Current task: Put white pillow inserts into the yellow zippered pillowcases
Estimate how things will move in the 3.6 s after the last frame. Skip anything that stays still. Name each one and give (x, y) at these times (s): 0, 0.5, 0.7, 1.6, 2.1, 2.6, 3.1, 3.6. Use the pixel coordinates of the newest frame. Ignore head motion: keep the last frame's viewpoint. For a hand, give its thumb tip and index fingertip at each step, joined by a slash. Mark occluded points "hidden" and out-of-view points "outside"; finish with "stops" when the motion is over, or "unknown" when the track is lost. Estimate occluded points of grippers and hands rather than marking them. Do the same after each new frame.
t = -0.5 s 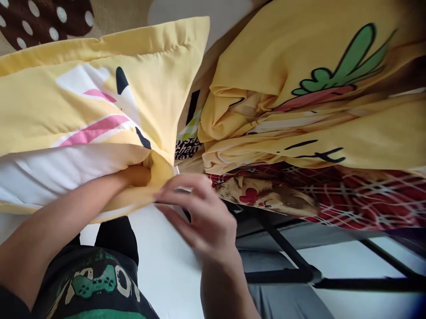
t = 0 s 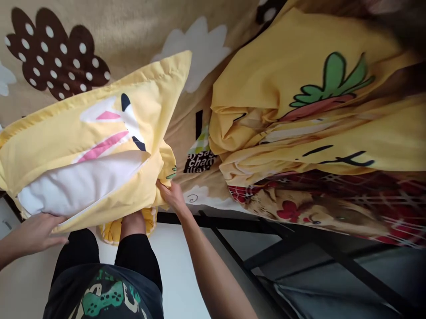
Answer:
white pillow in yellow bunny pillowcase: (93, 151) (87, 164) (82, 161) (93, 177) (78, 189) (77, 181) (87, 172) (86, 168)
left hand: (65, 230)/(68, 223) (28, 196)/(28, 200) (38, 189)/(25, 176) (53, 197)/(57, 197) outside outside (69, 159)/(66, 139) (57, 149)/(52, 129)
right hand: (157, 179)/(156, 184) (169, 183)/(172, 189) (172, 174)/(186, 155) (145, 187)/(140, 188) (154, 163)/(159, 141) (203, 196)/(199, 193) (88, 160)/(84, 139) (86, 146)/(80, 128)

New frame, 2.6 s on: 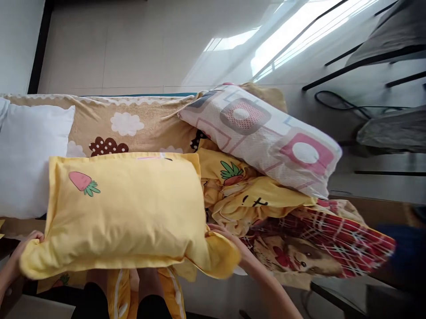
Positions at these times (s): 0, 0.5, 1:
left hand: (47, 235)/(44, 242) (118, 198)/(118, 186) (112, 191)/(112, 179)
right hand: (210, 229)/(208, 231) (130, 201)/(128, 187) (130, 191)/(127, 181)

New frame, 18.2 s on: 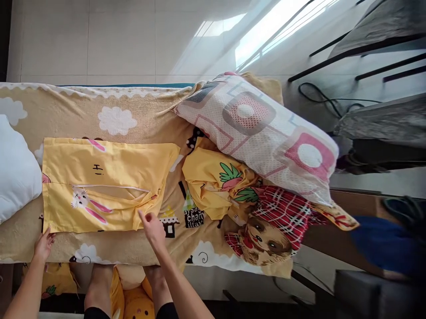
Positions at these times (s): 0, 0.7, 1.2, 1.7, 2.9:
yellow zippered pillowcase with Hi print: (106, 184) (109, 195) (112, 190) (118, 185) (118, 185)
left hand: (52, 230)/(49, 231) (34, 243)/(31, 245) (75, 217)/(71, 209) (60, 228)/(50, 219) (76, 160)/(65, 148)

